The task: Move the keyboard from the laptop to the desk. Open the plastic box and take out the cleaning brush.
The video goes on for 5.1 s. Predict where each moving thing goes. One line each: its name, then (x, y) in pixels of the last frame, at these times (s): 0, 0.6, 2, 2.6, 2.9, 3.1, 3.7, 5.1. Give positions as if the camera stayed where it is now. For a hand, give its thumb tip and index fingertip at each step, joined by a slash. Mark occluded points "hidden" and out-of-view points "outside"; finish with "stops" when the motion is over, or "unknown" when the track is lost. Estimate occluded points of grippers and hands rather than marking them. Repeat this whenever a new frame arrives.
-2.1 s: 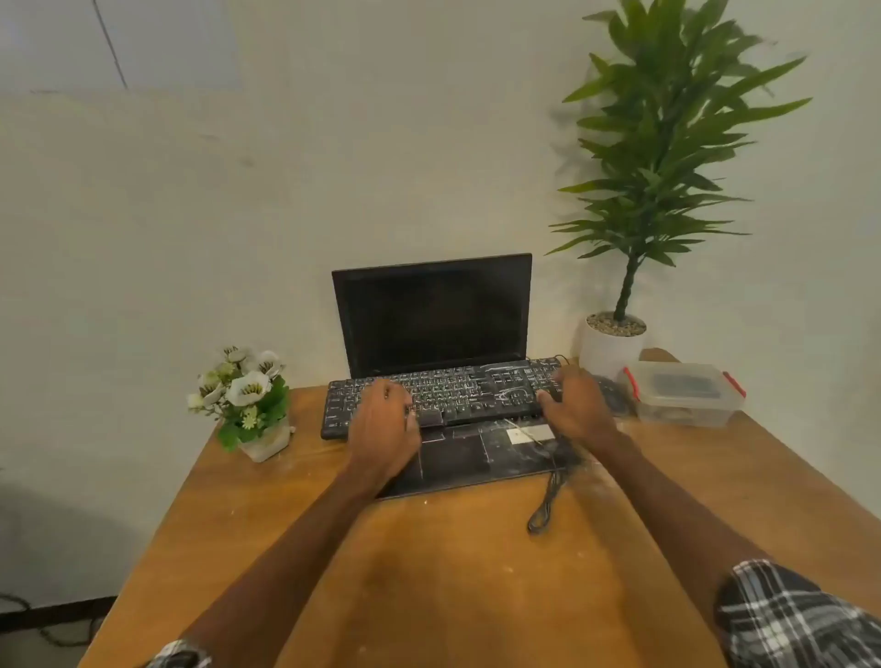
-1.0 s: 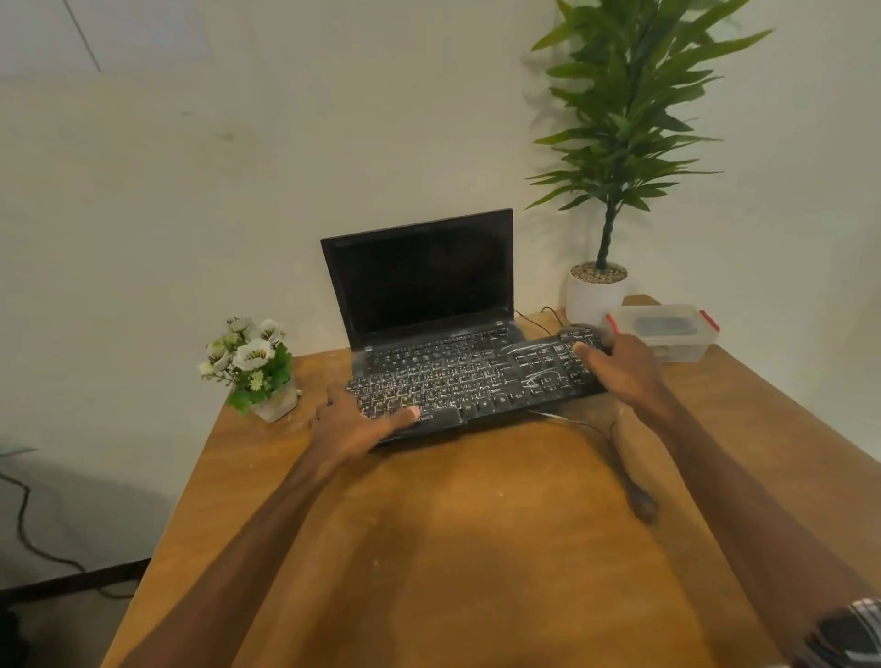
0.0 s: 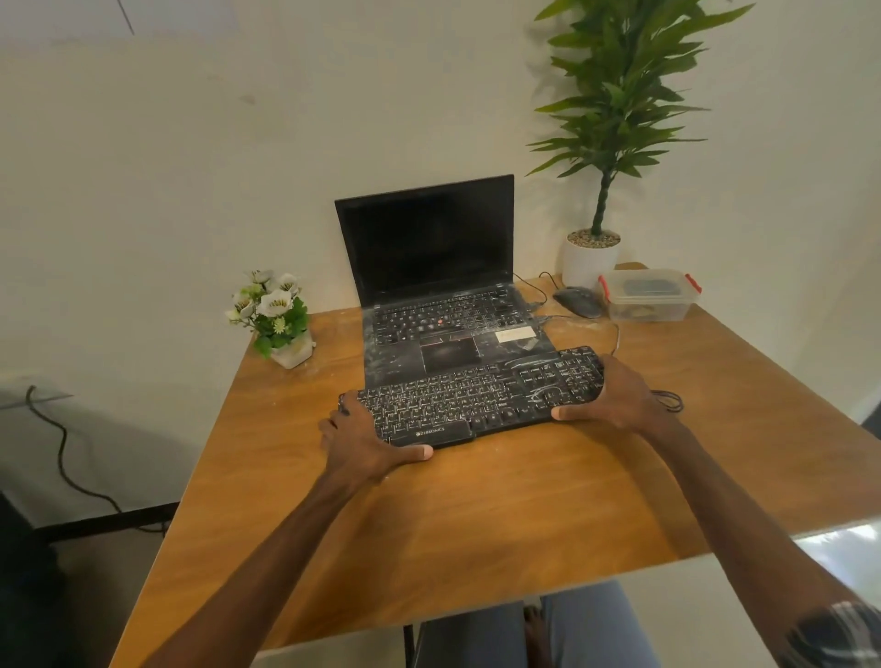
clear plastic box with red latches: (648, 300) (648, 300) (674, 336) (681, 345) (681, 342) (680, 342) (671, 337) (671, 337)
clear plastic lid: (650, 287) (650, 287) (675, 321) (681, 330) (679, 328) (679, 328) (690, 314) (723, 397)
left hand: (434, 449)/(351, 394) (504, 423)/(456, 387) (635, 331)/(629, 333) (626, 337)/(625, 329) (627, 343)/(633, 332) (625, 345)/(635, 332) (643, 327)/(635, 310) (644, 368)/(660, 357)
right hand: (554, 420)/(581, 369) (548, 403)/(576, 357) (709, 323)/(738, 308) (740, 311)/(735, 346) (729, 328)/(740, 331) (738, 321)/(743, 330) (754, 321)/(748, 322) (704, 334)/(710, 318)

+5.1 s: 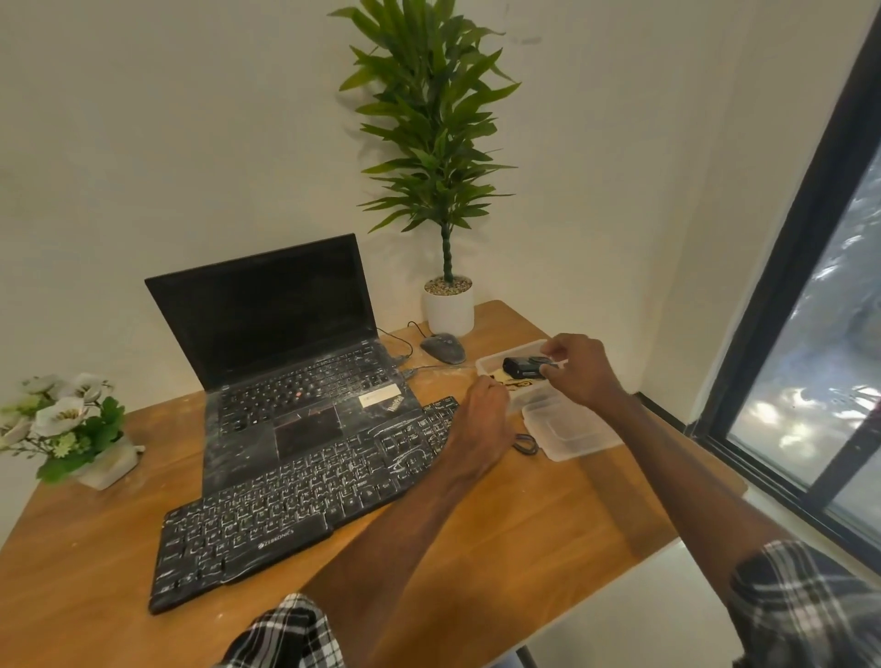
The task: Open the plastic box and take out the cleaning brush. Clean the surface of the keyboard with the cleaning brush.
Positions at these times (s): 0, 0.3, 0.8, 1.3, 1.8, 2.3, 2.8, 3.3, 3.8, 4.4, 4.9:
black cleaning brush: (527, 366) (518, 363) (516, 347) (426, 399) (365, 419) (340, 412) (336, 415) (340, 418) (342, 425) (316, 400) (245, 415)
left hand: (496, 415)/(509, 401) (486, 414)/(504, 404) (489, 409)/(504, 410) (411, 376)/(429, 383) (349, 419)/(348, 396) (327, 416)/(316, 389) (324, 419)/(317, 392) (333, 429)/(322, 399) (316, 427)/(319, 414) (289, 413)/(286, 405) (218, 443)/(217, 435)
right hand: (544, 370)/(548, 354) (517, 381)/(527, 364) (513, 353)/(521, 354) (443, 415)/(418, 376) (376, 411)/(363, 407) (332, 403)/(323, 397) (329, 410)/(318, 405) (326, 409)/(321, 406) (325, 421)/(324, 417) (305, 411)/(318, 382) (222, 432)/(235, 401)

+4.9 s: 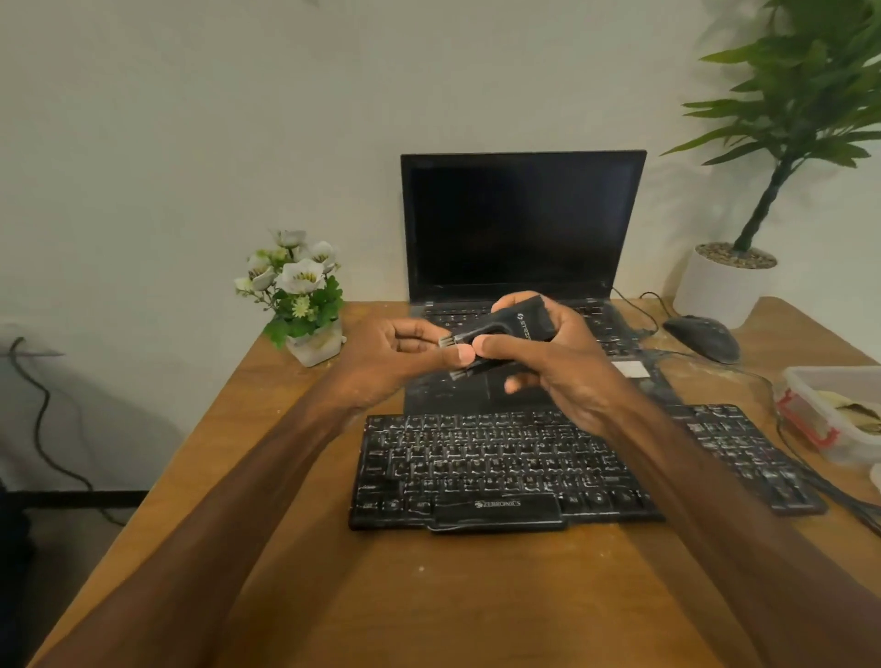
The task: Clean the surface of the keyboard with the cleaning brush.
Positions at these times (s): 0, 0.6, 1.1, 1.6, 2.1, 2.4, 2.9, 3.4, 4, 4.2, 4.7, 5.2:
black cleaning brush: (501, 335) (399, 371) (408, 385) (383, 388) (386, 384) (355, 396) (356, 382) (362, 383) (403, 386) (427, 389) (422, 386) (454, 385)
left hand: (463, 359)/(454, 349) (378, 546)/(370, 364) (371, 545)/(350, 354) (367, 547)/(341, 355) (364, 546)/(343, 356) (364, 542)/(337, 351) (360, 541)/(335, 350) (358, 543)/(336, 351) (358, 545)/(380, 392) (357, 542)/(390, 408) stops
right hand: (479, 346)/(493, 314) (388, 395)/(391, 348) (407, 416)/(396, 376) (382, 414)/(373, 372) (390, 409)/(377, 369) (357, 420)/(346, 376) (347, 407)/(344, 365) (353, 406)/(353, 362) (405, 413)/(394, 369) (433, 417)/(415, 378) (425, 415)/(411, 373) (458, 413)/(448, 373)

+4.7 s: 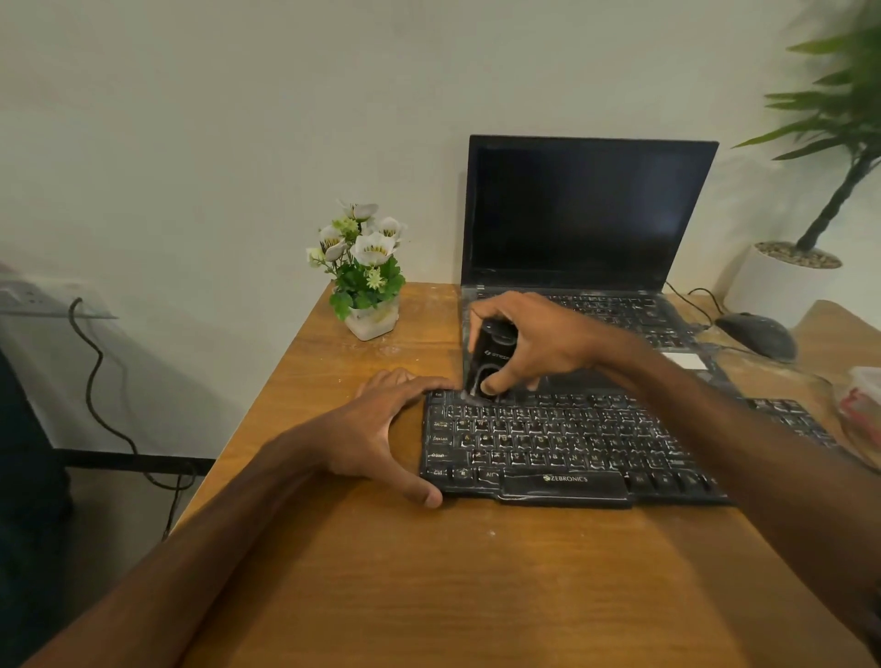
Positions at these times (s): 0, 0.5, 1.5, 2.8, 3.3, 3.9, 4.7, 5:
black cleaning brush: (491, 358) (524, 359) (533, 355) (582, 353) (628, 344) (591, 359) (632, 365) (679, 358)
left hand: (433, 498)/(456, 380) (434, 501)/(458, 381) (432, 502)/(457, 382) (427, 502)/(452, 375) (603, 493)/(577, 364) (589, 518)/(548, 368) (586, 512)/(545, 375) (586, 513)/(545, 376)
right hand: (494, 386)/(480, 346) (527, 386)/(517, 347) (540, 383)/(527, 343) (579, 377)/(576, 328) (616, 367)/(620, 300) (579, 385)/(575, 327) (621, 387)/(610, 331) (669, 385)/(654, 326)

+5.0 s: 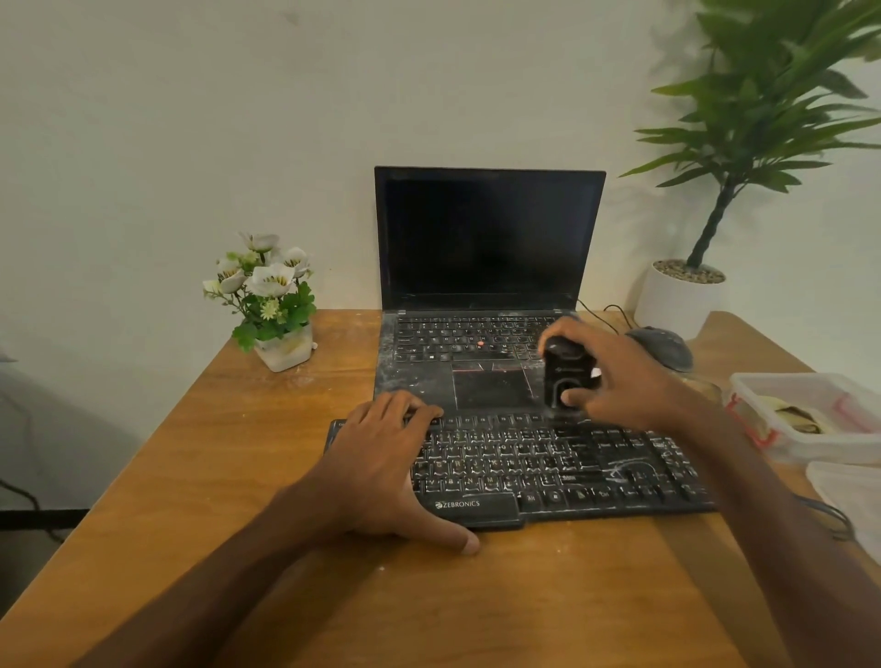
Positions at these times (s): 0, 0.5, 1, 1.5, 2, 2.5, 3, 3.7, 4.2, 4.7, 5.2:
black cleaning brush: (567, 377) (576, 382) (562, 380) (595, 371) (600, 377) (631, 362) (629, 364) (646, 372) (650, 361) (661, 376) (669, 376)
left hand: (474, 541)/(447, 401) (477, 539)/(449, 401) (476, 539)/(448, 400) (496, 529)/(463, 395) (569, 527)/(548, 402) stops
right hand: (563, 404)/(542, 348) (573, 406)/(557, 353) (556, 403)/(541, 351) (586, 394)/(580, 339) (593, 401)/(583, 343) (620, 390)/(618, 337) (616, 395)/(611, 334) (634, 397)/(633, 344) (635, 387)/(640, 332) (650, 401)/(645, 344) (659, 402)/(653, 348)

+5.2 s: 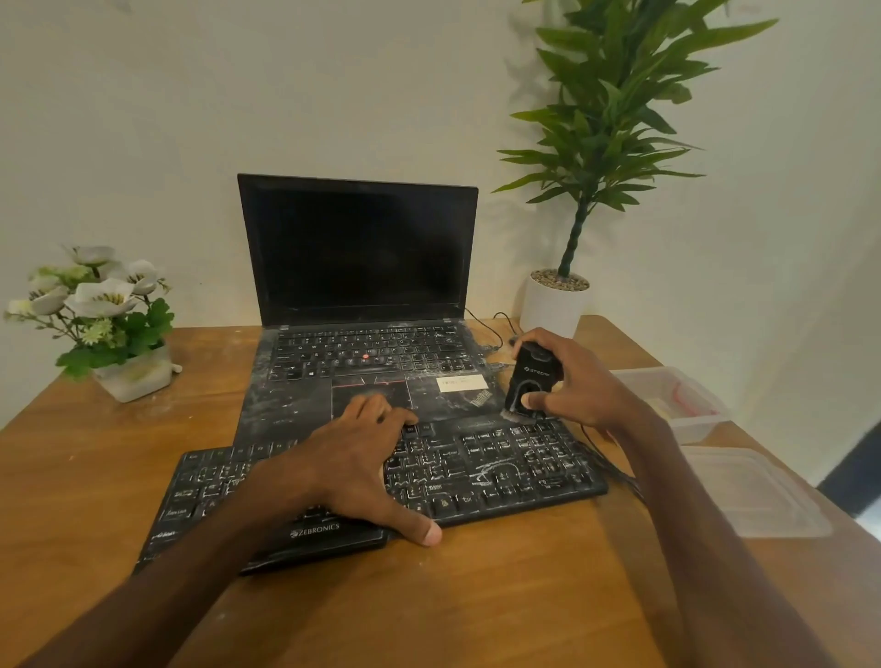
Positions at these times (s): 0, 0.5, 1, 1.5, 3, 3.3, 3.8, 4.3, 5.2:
black cleaning brush: (531, 380) (534, 375) (530, 379) (532, 378) (564, 376) (555, 374) (549, 375) (570, 364) (574, 380)
left hand: (433, 541)/(422, 413) (430, 539)/(419, 416) (430, 537)/(419, 414) (430, 539)/(419, 415) (432, 539)/(418, 414) (431, 537)/(419, 414) (432, 538)/(418, 414) (435, 538)/(418, 410) (383, 545)/(364, 410)
right hand: (523, 405)/(517, 354) (530, 401)/(524, 349) (523, 403)/(520, 353) (525, 400)/(520, 349) (556, 400)/(553, 351) (547, 397)/(548, 348) (545, 399)/(542, 349) (556, 387)/(570, 334) (557, 400)/(578, 347)

